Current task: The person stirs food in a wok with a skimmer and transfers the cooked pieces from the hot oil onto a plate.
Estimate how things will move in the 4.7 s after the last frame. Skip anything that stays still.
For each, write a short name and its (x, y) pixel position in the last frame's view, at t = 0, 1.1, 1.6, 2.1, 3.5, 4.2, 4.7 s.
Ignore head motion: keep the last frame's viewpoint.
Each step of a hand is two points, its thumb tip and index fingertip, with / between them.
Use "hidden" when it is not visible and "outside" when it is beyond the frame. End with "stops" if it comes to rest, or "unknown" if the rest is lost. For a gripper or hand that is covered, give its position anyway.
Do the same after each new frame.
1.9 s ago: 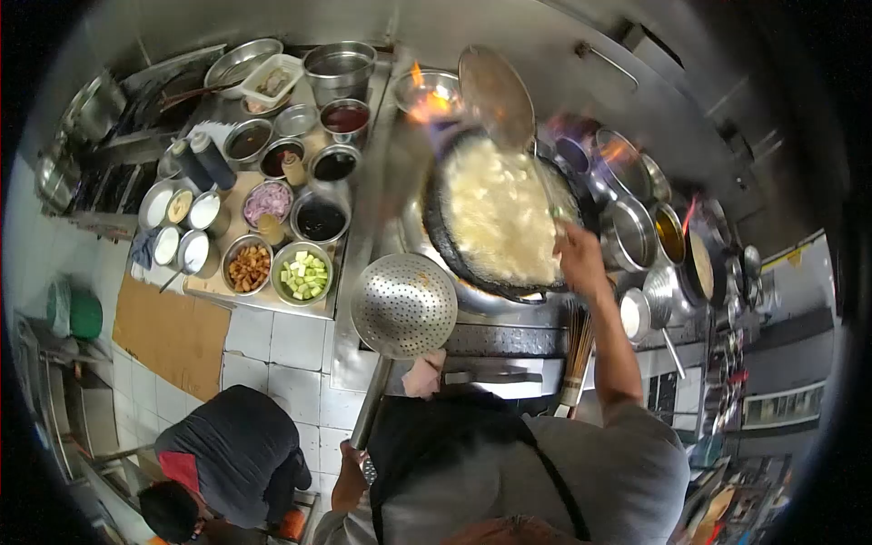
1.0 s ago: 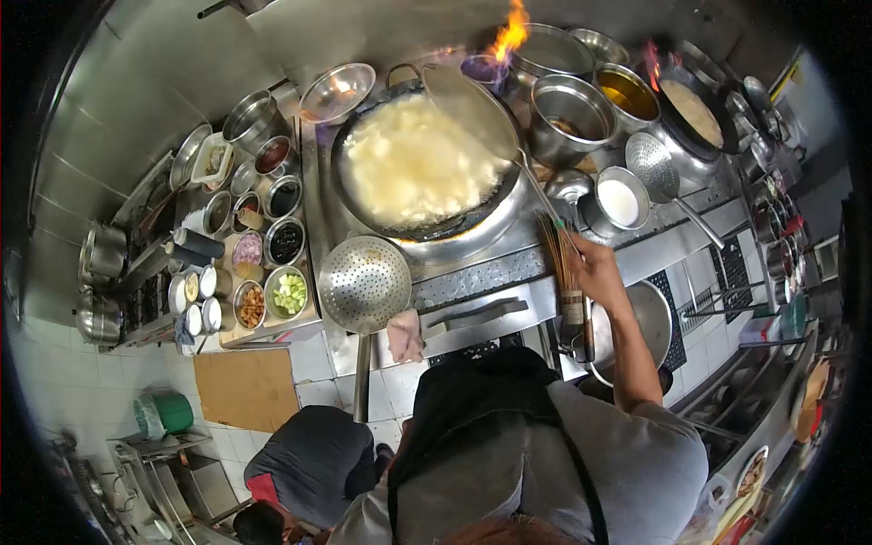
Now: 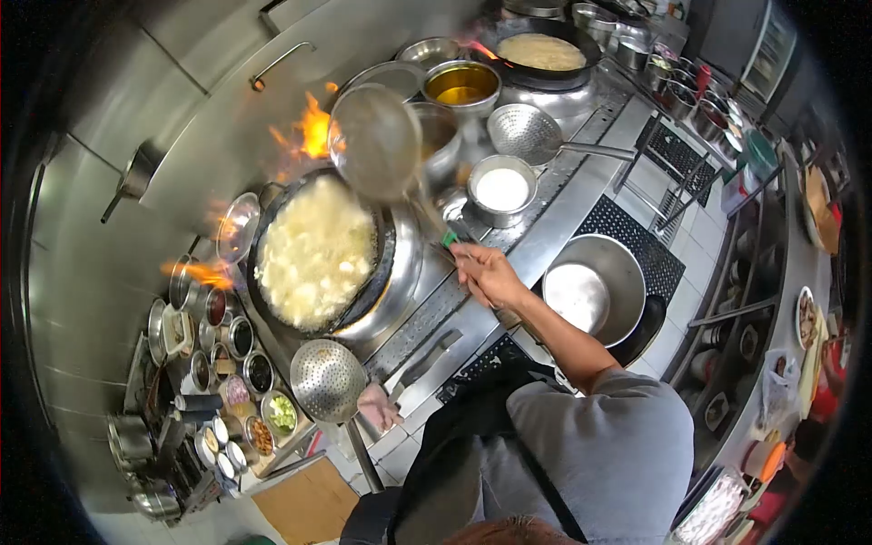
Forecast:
wire mesh skimmer with green-banded handle: (377, 144) (420, 140) stops
pink cloth: (377, 407) (377, 407) (377, 407) (377, 407) (378, 445) (384, 405) (395, 397)
left hand: (428, 427)/(431, 424) (440, 424)/(442, 422) (447, 483)/(446, 476) (459, 479)/(455, 475) (382, 443)/(384, 445) (384, 410)/(374, 419) (403, 406)/(389, 409)
right hand: (462, 263)/(451, 251) (497, 370)/(485, 369) (487, 431)/(478, 424) (464, 438)/(457, 431) (467, 387)/(459, 385) (455, 384)/(447, 378) (504, 250)/(493, 253)

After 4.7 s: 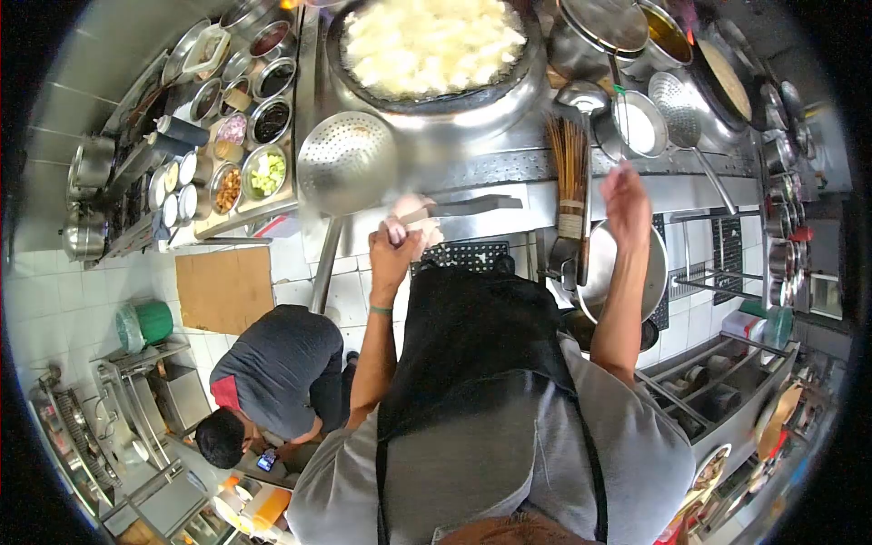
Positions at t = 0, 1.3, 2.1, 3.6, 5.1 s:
wire mesh skimmer with green-banded handle: (604, 23) (492, 37) (460, 53) outside (430, 35)
large perforated steel ladle: (347, 163) (347, 166) (337, 168) (396, 32) (334, 34)
batch of pale fried food pieces: (433, 46) (433, 46) (433, 46) (412, 19) (348, 29)
left hand: (414, 235)/(396, 229) (376, 259)/(386, 264) (361, 264)/(369, 259) (410, 98)/(400, 109) (351, 119)/(341, 128)
right hand: (631, 170)/(619, 163) (522, 127)/(514, 127) (515, 102)/(503, 105) (548, 80)/(543, 71) (508, 100)/(501, 98)

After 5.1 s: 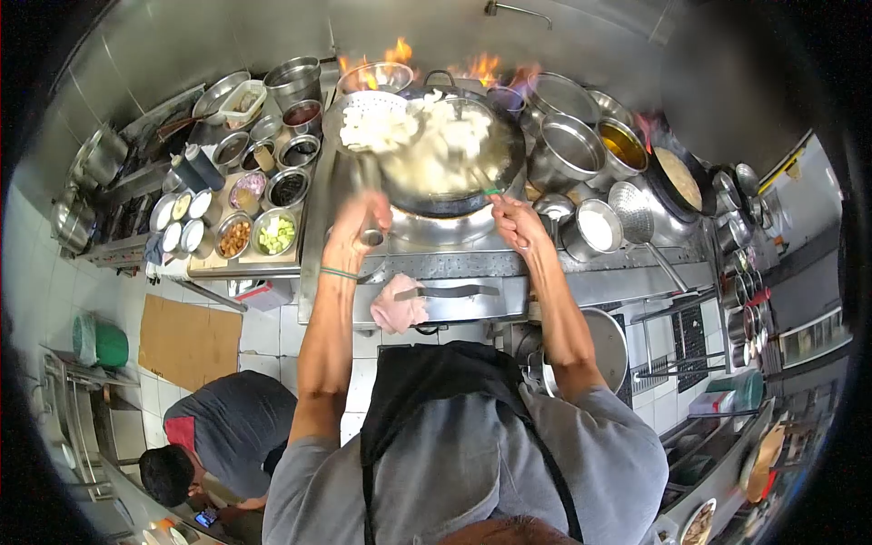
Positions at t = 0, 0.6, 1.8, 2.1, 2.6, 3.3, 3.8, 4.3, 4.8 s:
wire mesh skimmer with green-banded handle: (450, 143) (498, 108) (486, 76) (523, 87) (497, 148) (504, 95) (507, 82) (494, 159) (465, 161)
large perforated steel ladle: (373, 125) (401, 122) (435, 131) (434, 126) (421, 108) (419, 124) (434, 132) (410, 111) (402, 112)
batch of pale fried food pieces: (377, 125) (405, 119) (439, 123) (437, 118) (419, 101) (418, 118) (435, 125) (410, 105) (402, 107)
left hand: (383, 195)/(374, 200) (419, 181)/(418, 185) (432, 180)/(422, 188) (420, 181)/(412, 188) (397, 165)/(388, 169) (415, 169)/(416, 176) (418, 168)/(416, 175) (380, 160)/(391, 159) (374, 165)/(379, 166)
right hand: (498, 201)/(493, 200) (573, 191)/(559, 181) (540, 174)/(537, 166) (555, 181)/(551, 173) (524, 216)/(517, 213) (574, 190)/(565, 187) (562, 188)/(553, 182) (531, 229)/(525, 224) (513, 227)/(503, 221)

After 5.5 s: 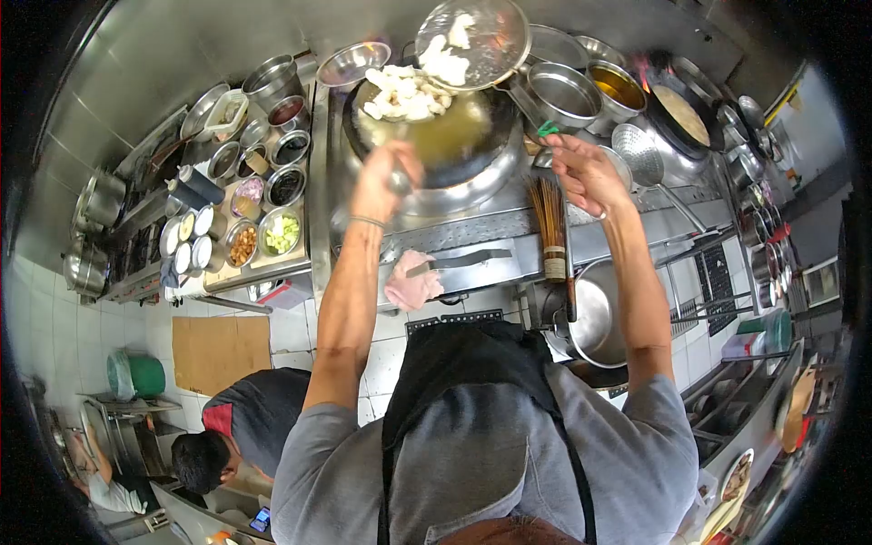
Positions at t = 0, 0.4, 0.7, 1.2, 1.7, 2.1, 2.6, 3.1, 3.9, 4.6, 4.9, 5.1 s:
wire mesh skimmer with green-banded handle: (476, 45) (478, 36) (509, 56) (459, 98) (489, 66) (470, 59) (466, 42) (500, 36) (488, 79) (488, 66) (464, 103) (450, 119)
large perforated steel ladle: (405, 99) (432, 100) (415, 94) (384, 79) (383, 99) (433, 84) (429, 91) (398, 93) (323, 187) (349, 223) stops
batch of pale fried food pieces: (406, 94) (435, 95) (419, 87) (386, 74) (387, 94) (436, 81) (430, 88) (401, 88) (326, 181) (350, 218) stops
left hand: (406, 144)/(397, 154) (421, 157)/(412, 166) (403, 146)/(404, 151) (367, 137)/(373, 138) (381, 159)/(373, 166) (424, 139)/(423, 146) (422, 150)/(415, 158) (392, 162)/(386, 172) (333, 288)/(333, 290) (365, 308)/(368, 303) (366, 316)/(368, 309) (364, 314)/(369, 311)
right hand: (557, 150)/(549, 142) (548, 142)/(540, 134) (547, 143)/(543, 148) (490, 161)/(485, 156) (545, 148)/(539, 147) (546, 150)/(540, 129) (551, 157)/(541, 142) (548, 154)/(544, 142) (527, 178)/(523, 168) (553, 159)/(549, 151) (549, 159)/(545, 159) (543, 161)/(533, 160)

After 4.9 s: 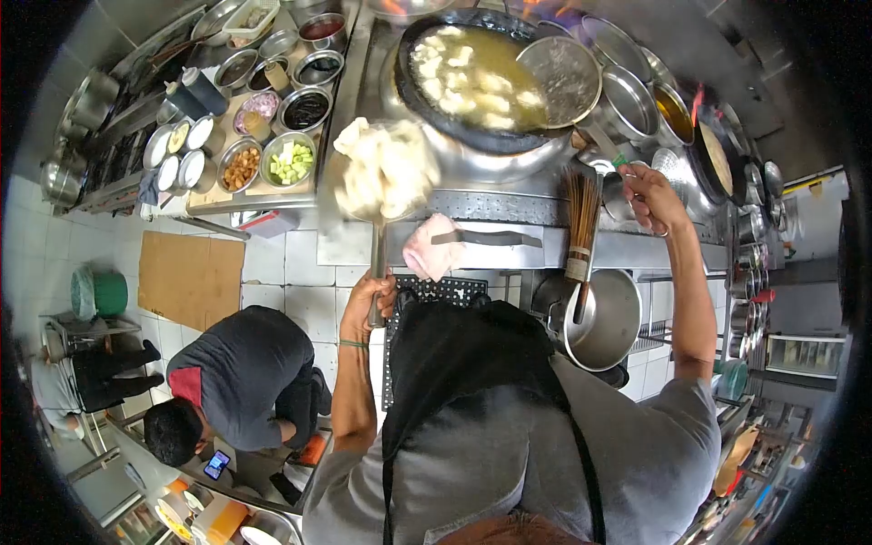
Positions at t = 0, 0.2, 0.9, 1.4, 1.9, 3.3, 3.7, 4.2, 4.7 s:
wire mesh skimmer with green-banded handle: (559, 84) (538, 95) (494, 67) (487, 62) (502, 73) (484, 60) (510, 60) (577, 48) (668, 114)
left hand: (385, 280)/(387, 272) (383, 278)/(388, 274) (330, 299)/(342, 302) (321, 296)/(328, 296) (320, 297)/(326, 299) (336, 321)/(341, 322) (338, 324)/(341, 325) (361, 339)/(366, 338) (392, 311)/(398, 315)
right hand: (627, 175)/(620, 172) (621, 175)/(609, 169) (553, 139)/(544, 135) (546, 133)/(536, 132) (560, 164)/(547, 157) (546, 139)/(535, 133) (555, 147)/(544, 143) (599, 166)/(590, 160) (655, 182)/(655, 178)

